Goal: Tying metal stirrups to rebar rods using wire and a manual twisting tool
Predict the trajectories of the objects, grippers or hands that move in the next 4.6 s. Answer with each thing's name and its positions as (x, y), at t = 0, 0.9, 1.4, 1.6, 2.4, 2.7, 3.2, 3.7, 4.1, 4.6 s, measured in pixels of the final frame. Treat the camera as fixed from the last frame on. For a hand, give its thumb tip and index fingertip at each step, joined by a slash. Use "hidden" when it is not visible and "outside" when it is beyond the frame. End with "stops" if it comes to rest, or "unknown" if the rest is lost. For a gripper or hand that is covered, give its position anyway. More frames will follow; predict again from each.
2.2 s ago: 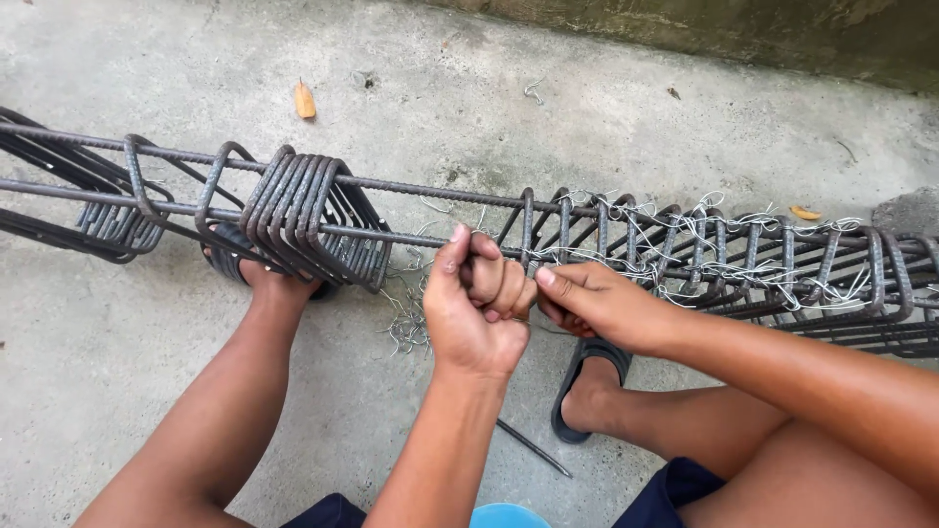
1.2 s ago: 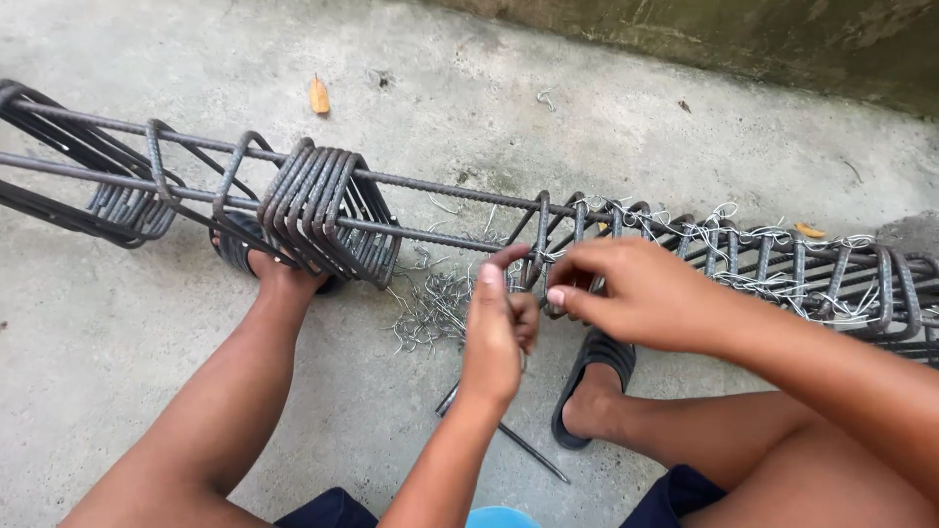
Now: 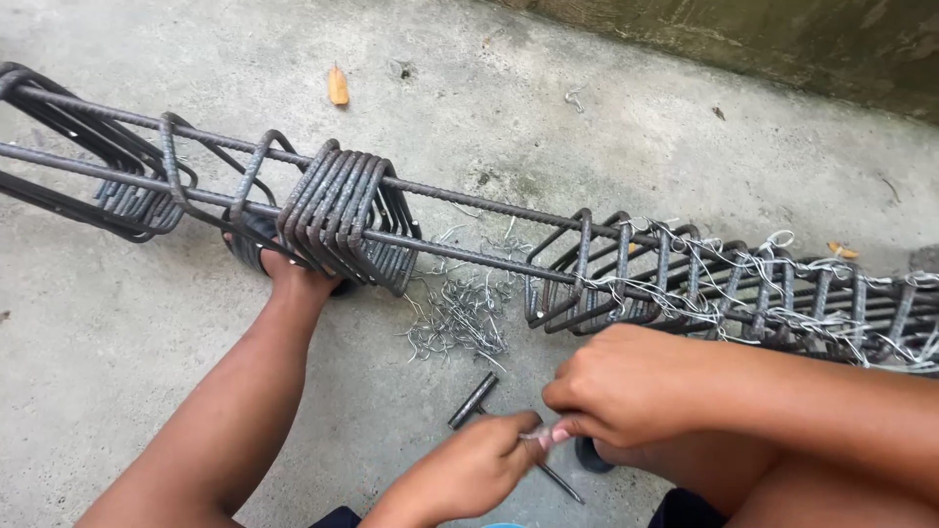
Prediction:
thin silver tie wire: (540, 436) (536, 379) (527, 350) (529, 355) (538, 375) (547, 390) (545, 392) (546, 377) (559, 404) (607, 438)
left hand: (541, 439)/(539, 460) (541, 393)/(541, 408) (531, 370)/(544, 394) (519, 367)/(561, 404) (523, 375)/(545, 429) (537, 388)/(535, 440) (540, 390)/(541, 434) (532, 407)/(519, 397) (552, 422)/(534, 427) (594, 462)/(586, 472)
right hand: (570, 431)/(588, 411) (558, 370)/(585, 360) (565, 340)/(551, 336) (564, 344)/(547, 359) (587, 374)/(548, 340) (583, 400)/(550, 356) (579, 396)/(548, 360) (578, 392)/(578, 366) (588, 402)/(592, 395) (613, 455)/(607, 423)

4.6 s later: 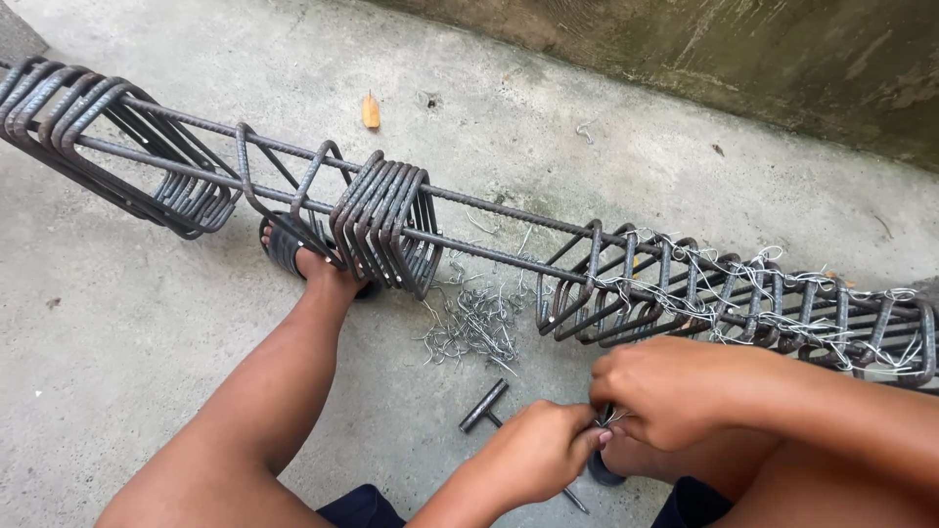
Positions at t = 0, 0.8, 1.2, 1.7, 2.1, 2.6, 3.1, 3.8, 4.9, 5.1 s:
thin silver tie wire: (610, 419) (639, 423) (656, 371) (546, 307) (590, 355) (627, 397) (582, 358) (553, 157) (576, 189) (566, 191)
left hand: (598, 440)/(590, 451) (630, 456)/(625, 465) (651, 395)/(651, 405) (516, 295)/(531, 338) (557, 357)/(574, 319) (612, 390)/(608, 382) (555, 351)/(559, 337) (542, 170)/(536, 170) (573, 205)/(562, 204) (568, 206)/(560, 208)
right hand: (616, 432)/(611, 407) (570, 366)/(562, 379) (558, 342)/(519, 374) (566, 325)/(548, 324) (606, 318)/(608, 342) (623, 368)/(631, 382) (661, 348)/(650, 331) (752, 348)/(733, 333) (732, 277)/(726, 266) (665, 254)/(670, 242)

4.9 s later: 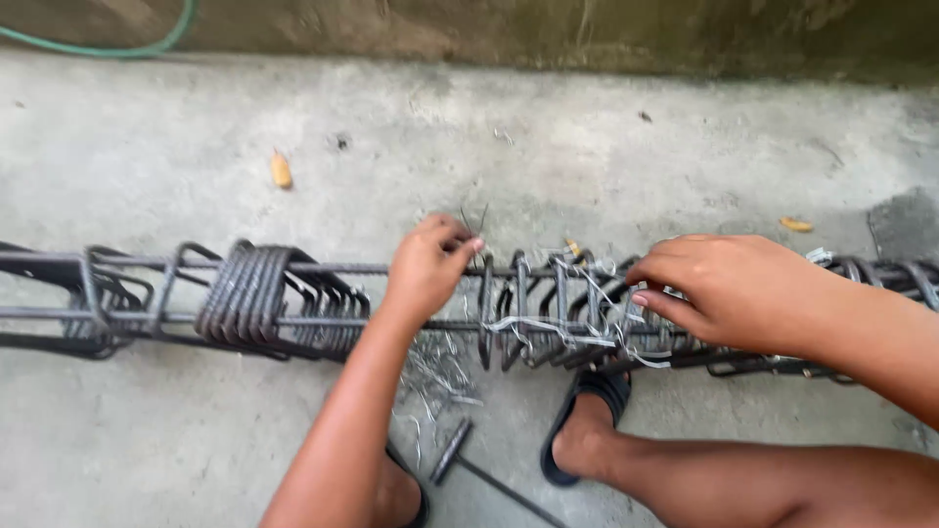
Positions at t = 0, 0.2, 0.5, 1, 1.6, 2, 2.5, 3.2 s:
thin silver tie wire: (474, 227) (465, 231) (466, 236) (466, 237) (474, 254) (483, 261) (489, 248) (493, 260)
left hand: (474, 245)/(467, 244) (471, 246)/(465, 248) (467, 244)/(457, 251) (468, 249)/(463, 256) (471, 257)/(468, 262) (480, 269)/(480, 266) (519, 269)/(522, 270) (483, 397)/(459, 401)
right hand: (643, 299)/(639, 282) (574, 283)/(580, 265) (510, 282)/(517, 271) (512, 285)/(517, 273) (502, 261)/(510, 264) (491, 252)/(497, 258) (492, 246)/(494, 255) (537, 185)/(540, 201)

